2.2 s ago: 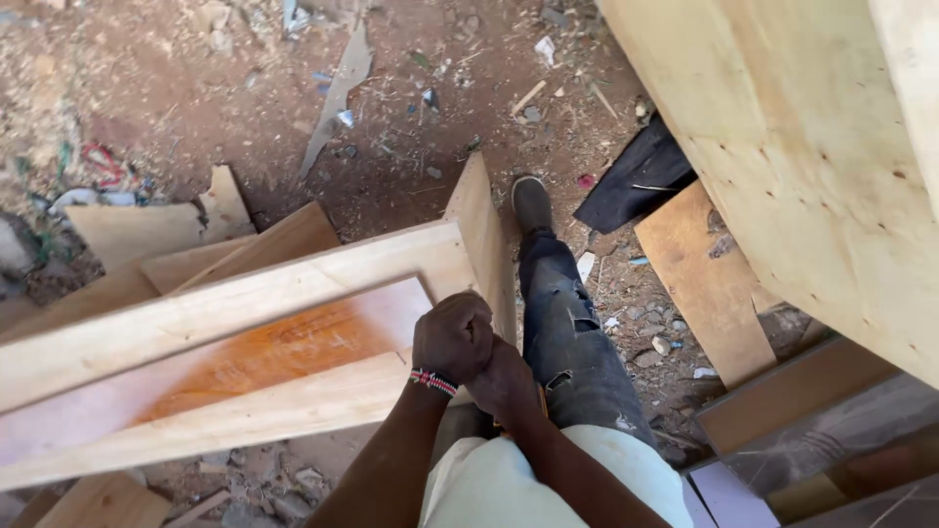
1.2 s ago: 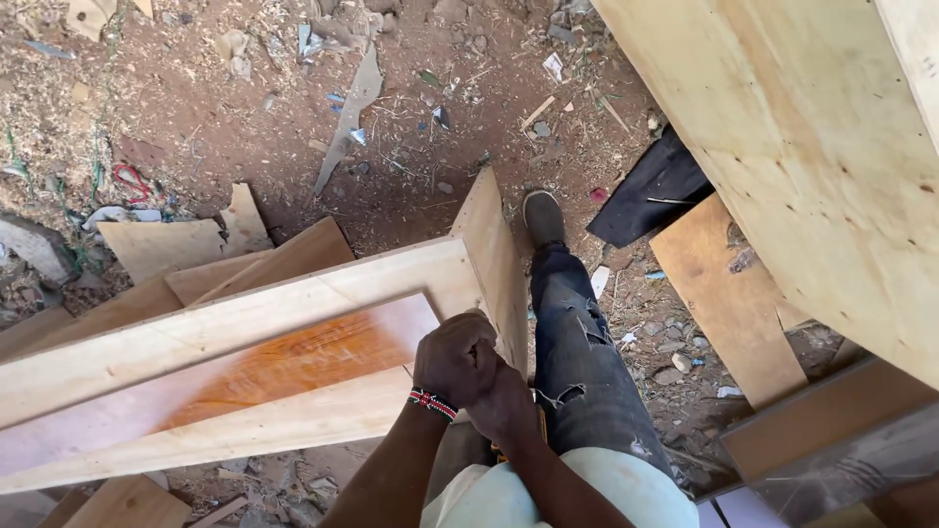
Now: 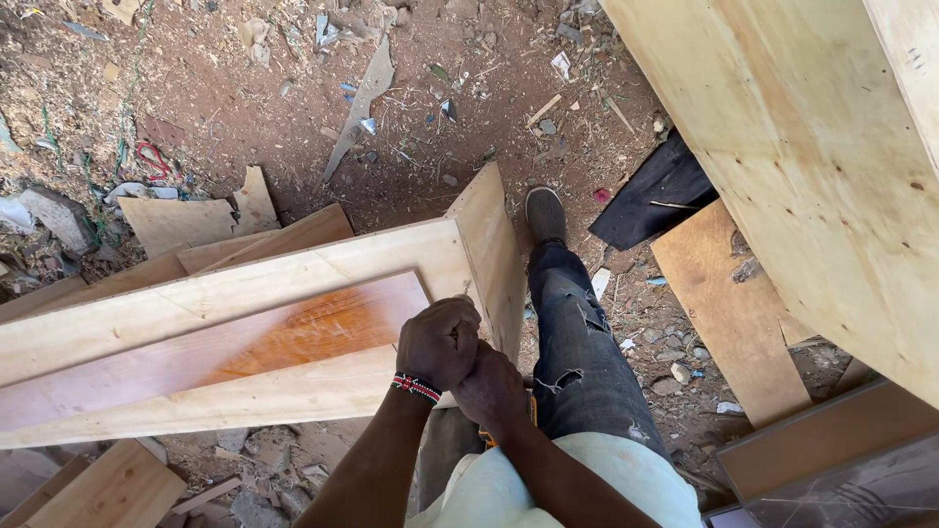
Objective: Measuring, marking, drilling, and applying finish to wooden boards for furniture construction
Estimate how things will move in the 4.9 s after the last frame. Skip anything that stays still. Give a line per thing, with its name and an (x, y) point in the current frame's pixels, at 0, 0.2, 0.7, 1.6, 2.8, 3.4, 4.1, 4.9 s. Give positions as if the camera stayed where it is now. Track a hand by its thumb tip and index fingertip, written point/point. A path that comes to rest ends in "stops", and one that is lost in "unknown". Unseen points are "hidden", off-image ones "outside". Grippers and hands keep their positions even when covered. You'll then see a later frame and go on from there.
orange and black cordless drill: (496, 393) (500, 400) (492, 407) (482, 381) (479, 315) (497, 303) (469, 302) (452, 319)
left hand: (463, 320)/(473, 332) (465, 329)/(475, 340) (454, 342)/(466, 354) (475, 294)/(483, 304) (418, 257)/(438, 254) (424, 260)/(446, 252) (440, 241)/(458, 247) (432, 244)/(448, 254)
right hand: (452, 364)/(466, 363) (454, 367)/(470, 365) (452, 370)/(468, 368) (476, 386)/(487, 356) (466, 300)/(479, 298) (459, 307)/(477, 291) (445, 306)/(458, 302) (433, 314)/(446, 307)

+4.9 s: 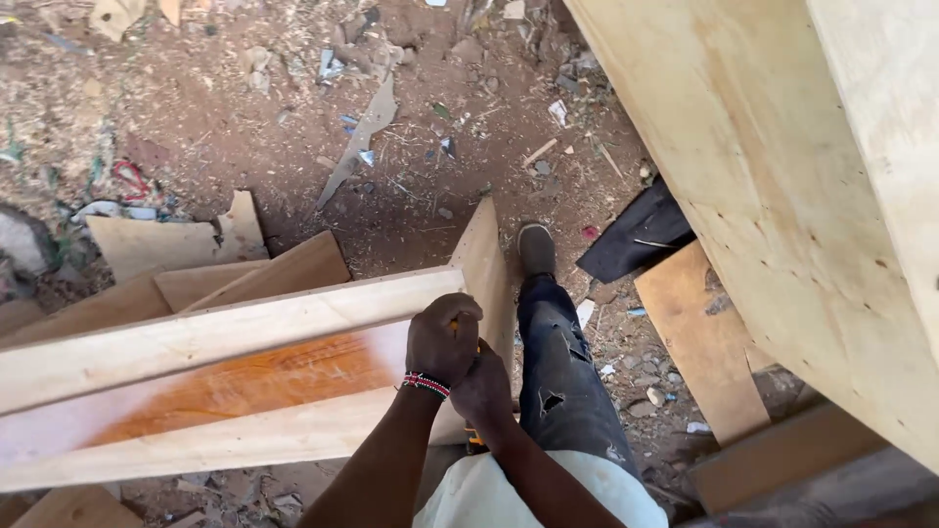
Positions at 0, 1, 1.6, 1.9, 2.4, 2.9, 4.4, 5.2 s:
orange and black cordless drill: (472, 374) (471, 363) (482, 357) (476, 364) (473, 357) (478, 368) (495, 340) (479, 336)
left hand: (456, 308)/(471, 316) (452, 304)/(469, 308) (447, 288)/(467, 295) (440, 306)/(462, 307) (437, 310)/(459, 311) (436, 317)/(457, 317) (436, 345)/(447, 319) (410, 321)/(430, 300)
right hand: (449, 366)/(459, 356) (449, 359)/(459, 355) (460, 355)/(462, 357) (459, 360)/(469, 361) (450, 356)/(468, 359) (457, 353)/(472, 357) (492, 348)/(498, 331) (474, 354)/(490, 341)

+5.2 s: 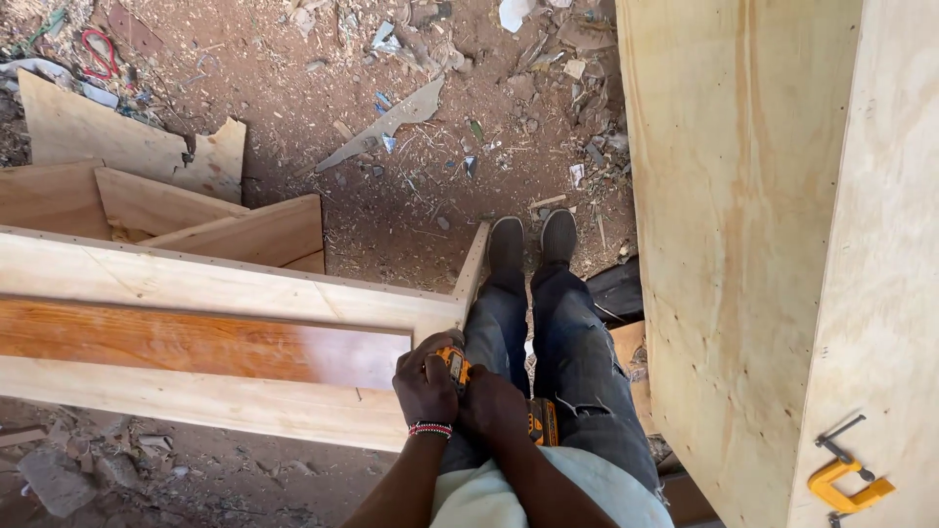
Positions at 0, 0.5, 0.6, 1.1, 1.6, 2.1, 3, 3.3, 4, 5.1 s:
orange and black cordless drill: (477, 384) (481, 363) (486, 367) (483, 364) (478, 363) (484, 364) (491, 368) (499, 368) (485, 368) (491, 372)
right hand: (459, 393)/(474, 384) (474, 371)/(480, 349) (483, 370)/(488, 356) (478, 376)/(490, 368) (477, 386)/(488, 370) (478, 385)/(493, 365) (466, 380)/(475, 365) (473, 384)/(489, 371) (456, 381)/(476, 379) (462, 386)/(479, 382)

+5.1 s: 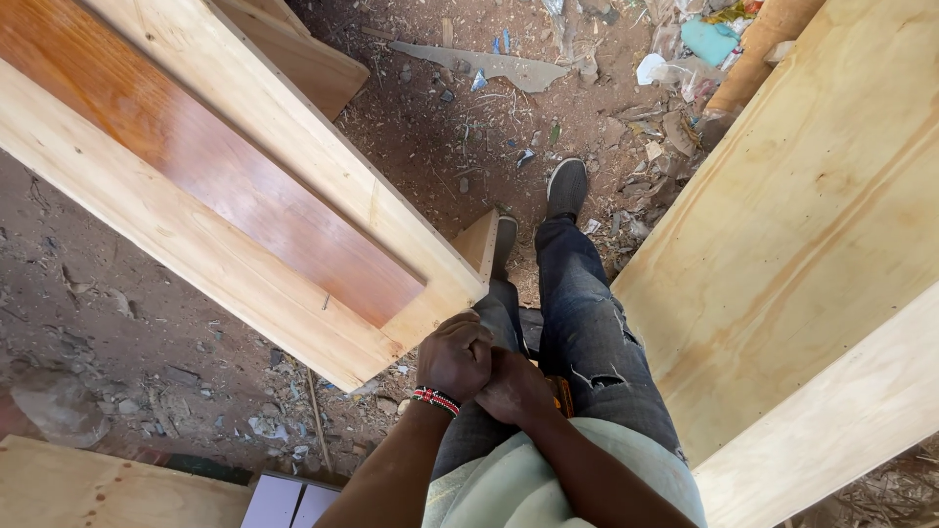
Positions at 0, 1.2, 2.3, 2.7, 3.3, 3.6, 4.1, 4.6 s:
orange and black cordless drill: (505, 375) (506, 375) (499, 387) (498, 393) (492, 392) (486, 391) (484, 393) (515, 412)
left hand: (479, 334)/(489, 345) (471, 344)/(485, 352) (469, 355)/(480, 367) (468, 362)/(478, 374) (456, 356)/(476, 353) (452, 313)/(456, 314) (476, 315)/(487, 322) (414, 330)/(412, 336)
right hand: (464, 368)/(473, 371) (469, 379)/(477, 373) (459, 376)/(475, 388) (453, 377)/(473, 389) (467, 403)/(480, 380) (467, 410)/(484, 388) (464, 416)/(485, 388) (495, 440)/(504, 405)

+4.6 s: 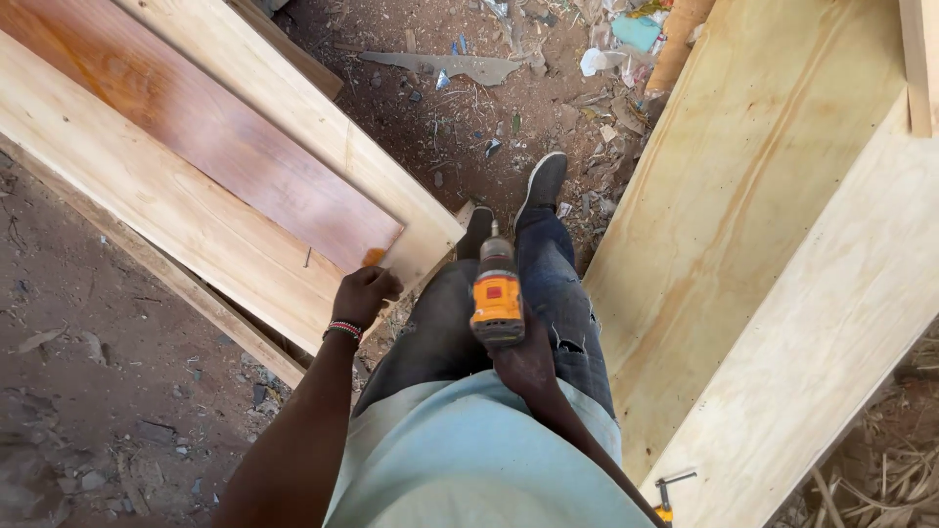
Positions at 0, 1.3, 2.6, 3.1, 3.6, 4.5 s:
orange and black cordless drill: (499, 305) (750, 398) stops
short pale wooden board: (440, 261) (440, 261) (426, 326) (449, 312) (468, 317) (584, 325)
left hand: (395, 268)/(394, 280) (321, 348)/(324, 352) (282, 309)/(322, 298) (285, 316)/(322, 305) (321, 354)/(329, 339) (355, 365)/(351, 351)
right hand: (480, 322)/(487, 296) (679, 430)/(697, 423) (471, 251)/(461, 265) (507, 298)/(507, 291) (467, 340)/(477, 346) (621, 353)/(632, 351)

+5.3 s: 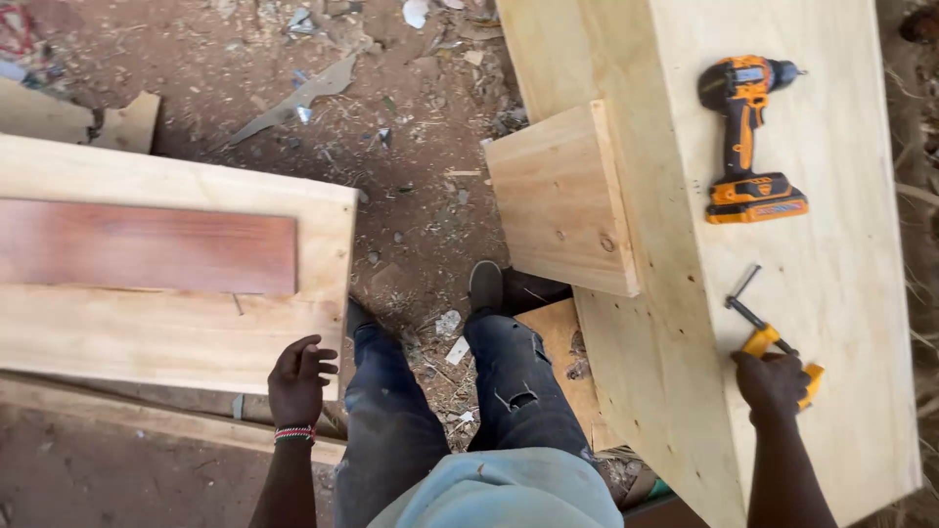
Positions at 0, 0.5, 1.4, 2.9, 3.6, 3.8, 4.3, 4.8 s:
yellow C-clamp: (772, 349) (714, 356) (422, 442) (428, 434) (369, 324) (372, 315) (358, 297) (362, 297)
glossy reddish-brown plank: (147, 246) (147, 246) (163, 241) (226, 261) (253, 272) (248, 273) (214, 279) (171, 270)
left hand: (315, 343)/(325, 338) (254, 303)/(231, 309) (254, 305)/(228, 219) (269, 322)/(257, 256) (283, 344)/(278, 266) (283, 344)/(277, 267) (309, 372)/(281, 335) (375, 304)/(410, 309)
right hand: (740, 356)/(777, 359) (678, 367)/(690, 380) (403, 458)/(403, 464) (403, 452)/(405, 450) (342, 350)/(338, 344) (344, 337)/(340, 333) (330, 332)/(328, 323) (321, 335)/(327, 329)

